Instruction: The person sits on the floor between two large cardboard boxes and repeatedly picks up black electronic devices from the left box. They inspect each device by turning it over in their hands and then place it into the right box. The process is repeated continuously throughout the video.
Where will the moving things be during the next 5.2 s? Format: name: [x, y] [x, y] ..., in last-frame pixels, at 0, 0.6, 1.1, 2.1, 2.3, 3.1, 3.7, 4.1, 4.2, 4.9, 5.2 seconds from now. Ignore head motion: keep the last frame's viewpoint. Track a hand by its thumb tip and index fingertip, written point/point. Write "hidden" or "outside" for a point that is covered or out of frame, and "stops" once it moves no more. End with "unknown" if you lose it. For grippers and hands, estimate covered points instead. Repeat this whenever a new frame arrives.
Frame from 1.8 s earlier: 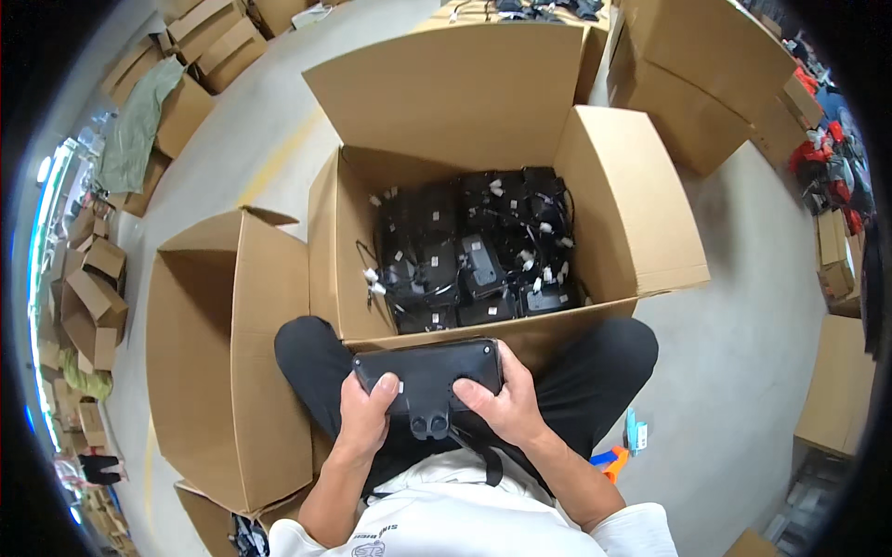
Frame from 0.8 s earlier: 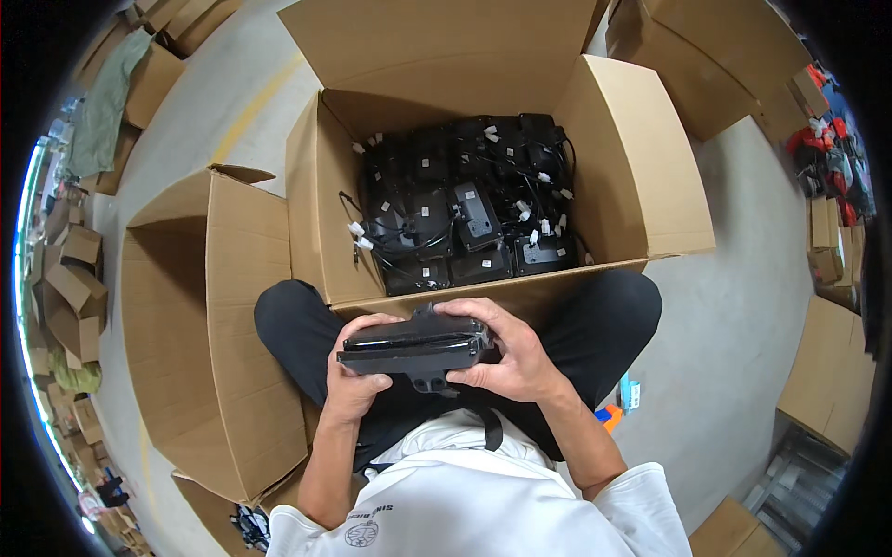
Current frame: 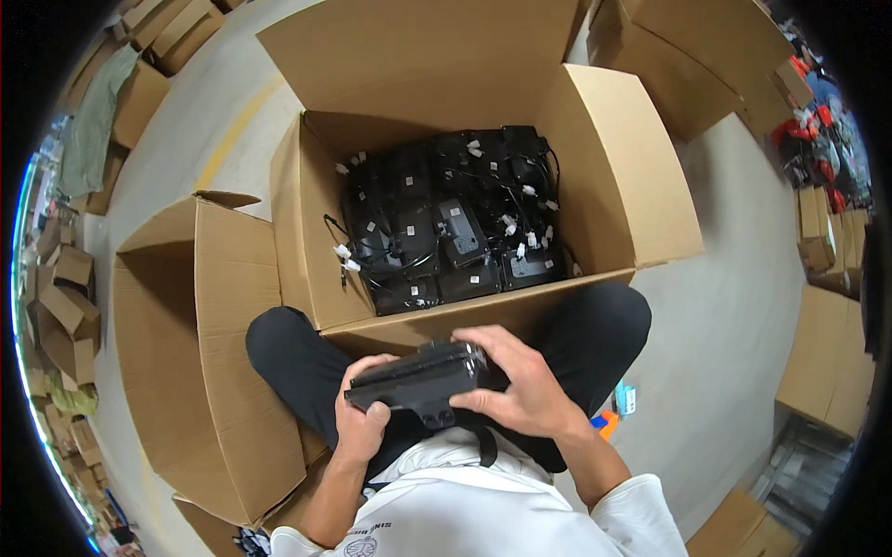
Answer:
stacked pair of black display units with cables: [418, 379] [450, 181] [515, 243] hidden hidden hidden hidden hidden hidden hidden hidden
left hand: [387, 406]/[383, 358] [444, 284]/[444, 234] [480, 210]/[477, 208] [215, 357]/[209, 355] [254, 355]/[249, 359] [278, 281]/[276, 278] [171, 334]/[184, 341] [262, 367]/[260, 371] [270, 364]/[267, 369] [290, 334]/[280, 320] [213, 358]/[203, 349]
right hand: [457, 402]/[463, 334] [490, 232]/[491, 191] [525, 234]/[526, 256] [528, 210]/[540, 205] [463, 249]/[471, 247] [424, 294]/[434, 288] [413, 291]/[421, 285] [431, 270]/[436, 265] [437, 269]/[443, 263] [442, 273]/[446, 270] [432, 275]/[436, 273]

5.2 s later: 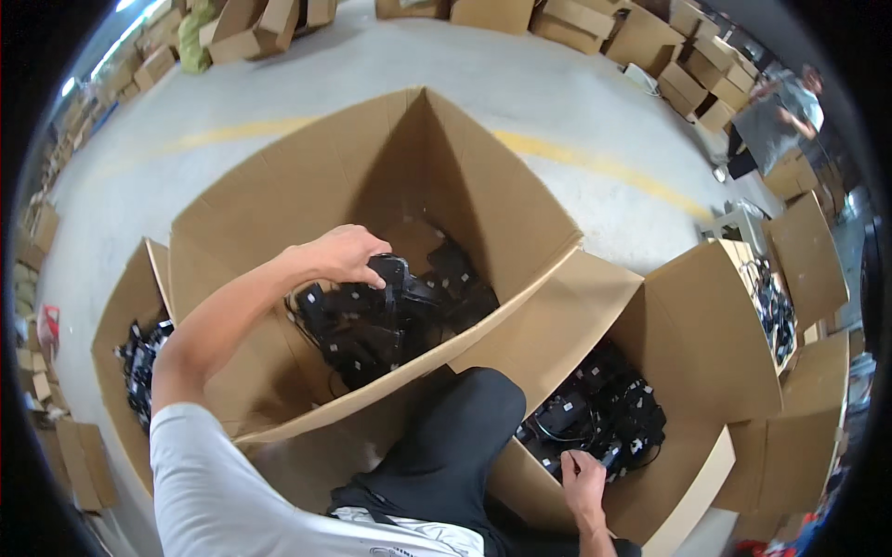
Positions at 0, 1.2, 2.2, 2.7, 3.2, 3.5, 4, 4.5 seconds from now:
black display unit with cable: [389, 276] [580, 445] [603, 403] [599, 396] [622, 474] [624, 466] [611, 473] [604, 468]
black display unit with cable: hidden [661, 424] hidden hidden [640, 442] [643, 435] [627, 444] hidden
left hand: [379, 287]/[377, 264] [598, 438]/[614, 388] [585, 394]/[582, 367] [567, 393]/[565, 356] [605, 464]/[600, 414] [627, 472]/[622, 404] [626, 478]/[615, 429] [604, 455]/[591, 418]
right hand: [567, 456]/[568, 455] [668, 439]/[667, 426] [671, 482]/[681, 468] [622, 507]/[639, 482] [707, 438]/[685, 418] [663, 453]/[654, 443] [645, 466]/[634, 456] [632, 471]/[633, 453]

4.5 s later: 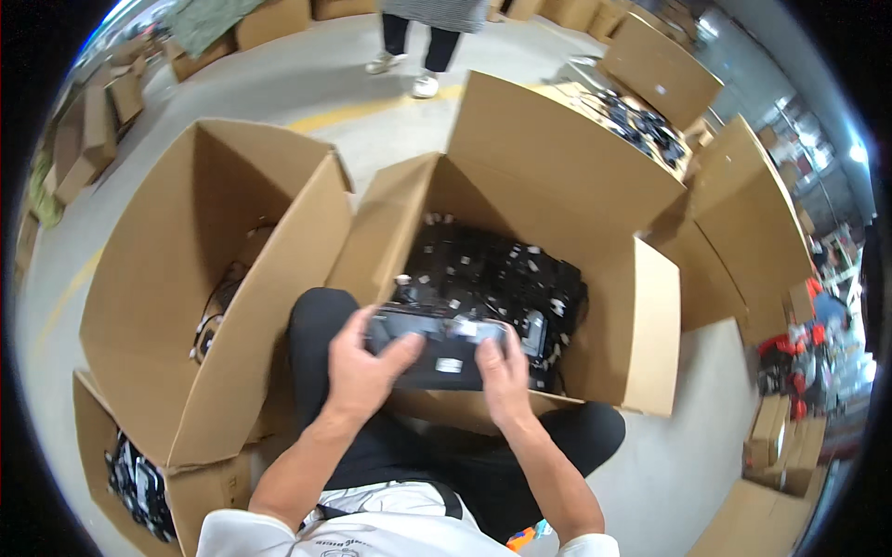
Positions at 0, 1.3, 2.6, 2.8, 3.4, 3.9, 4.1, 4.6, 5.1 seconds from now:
black display unit with cable: [436, 352] [553, 376] [545, 355] [543, 355] hidden hidden hidden hidden hidden
black display unit with cable: hidden hidden hidden hidden hidden hidden hidden [240, 340] [166, 311]
left hand: [411, 337]/[387, 309] [553, 310]/[556, 329] [505, 353]/[512, 341] [455, 317]/[462, 294] [239, 322]/[231, 317] [278, 338]/[265, 315] [282, 332]/[277, 321] [249, 334]/[235, 334] [155, 332]/[146, 331]
right hand: [474, 342]/[478, 324] [566, 364]/[576, 375] [540, 374]/[564, 344] [541, 361]/[558, 354] [431, 399]/[444, 373] [424, 397]/[441, 375] [420, 394]/[442, 372] [418, 390]/[446, 370] [418, 383]/[443, 362]

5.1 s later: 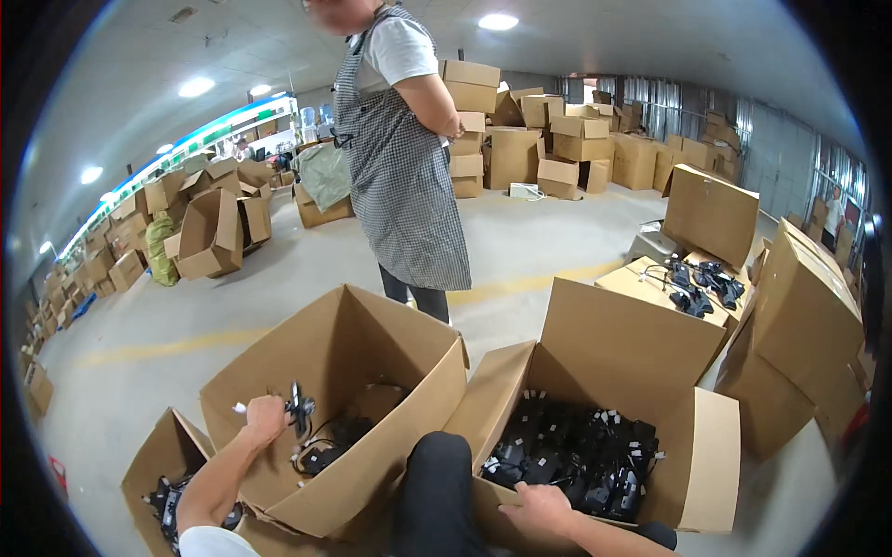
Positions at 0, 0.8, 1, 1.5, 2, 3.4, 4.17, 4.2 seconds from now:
black display unit with cable: [298, 409] [317, 463] [321, 452] [293, 391] [399, 435] [492, 530] [510, 517] [511, 517]
black display unit with cable: hidden hidden hidden [327, 436] [453, 483] hidden hidden hidden
left hand: [283, 419]/[274, 415] [318, 471]/[304, 469] [324, 463]/[310, 462] [266, 413]/[269, 406] [364, 464]/[369, 442] [484, 516]/[470, 489] [504, 515]/[485, 489] [504, 517]/[485, 489]
right hand: [501, 508]/[524, 496] [304, 527]/[262, 504] [242, 547]/[208, 527] [378, 451]/[396, 408] [465, 450]/[464, 428] [535, 510]/[524, 508] [542, 508]/[541, 511] [542, 510]/[541, 512]

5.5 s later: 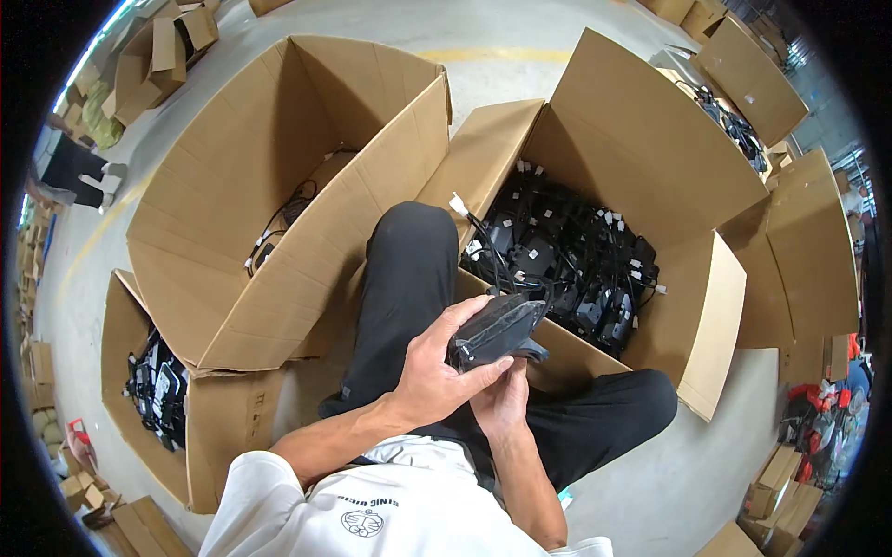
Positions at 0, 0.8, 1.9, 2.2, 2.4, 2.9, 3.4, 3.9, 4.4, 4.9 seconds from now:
black display unit with cable: [502, 336] [464, 338] [468, 337] [473, 346] [517, 329] [714, 198] hidden hidden hidden hidden
black display unit with cable: [488, 319] hidden hidden hidden hidden [513, 257] [522, 272] [606, 221] [628, 286] [586, 207]
black display unit with cable: hidden hidden hidden hidden hidden hidden hidden [264, 172] [306, 201] [299, 144]
left hand: [504, 362]/[483, 296] [459, 305]/[454, 290] [455, 312]/[449, 292] [446, 330]/[487, 319] [488, 326]/[514, 303] [515, 243]/[526, 242] [524, 257]/[528, 254] [628, 165]/[581, 184] [302, 219]/[300, 209] [283, 155]/[280, 156]
right hand: [528, 345]/[492, 325] [517, 360]/[477, 341] [485, 376]/[503, 347] [483, 380]/[514, 366] [530, 361]/[567, 360] [743, 215]/[730, 228] [770, 141]/[760, 146] [645, 192]/[632, 178] [646, 289]/[654, 266] [619, 221]/[620, 204]

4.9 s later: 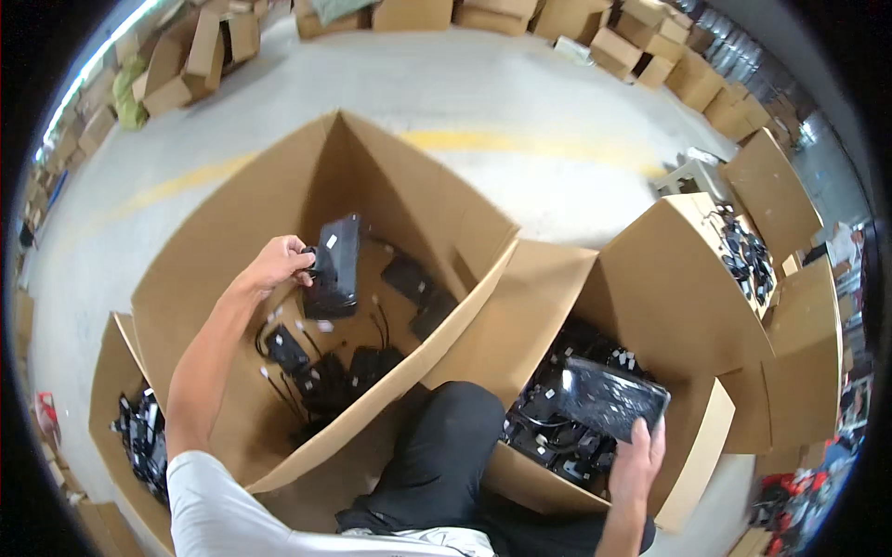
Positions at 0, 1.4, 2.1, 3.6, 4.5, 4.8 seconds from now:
black display unit with cable: [612, 400] [595, 464] [548, 535] hidden hidden hidden
black display unit with cable: [333, 267] [588, 493] [507, 556] [531, 431] hidden hidden
black display unit with cable: hidden hidden hidden [340, 370] [322, 391] [330, 330]
left hand: [311, 266]/[307, 265] [572, 492]/[559, 442] outside/[563, 517] [274, 299]/[273, 285] [335, 377]/[329, 378] [323, 258]/[326, 274]
right hand: [638, 420]/[642, 398] [589, 510]/[595, 482] outside/[553, 531] [528, 432]/[528, 433] [564, 453]/[566, 449] [532, 409]/[550, 369]

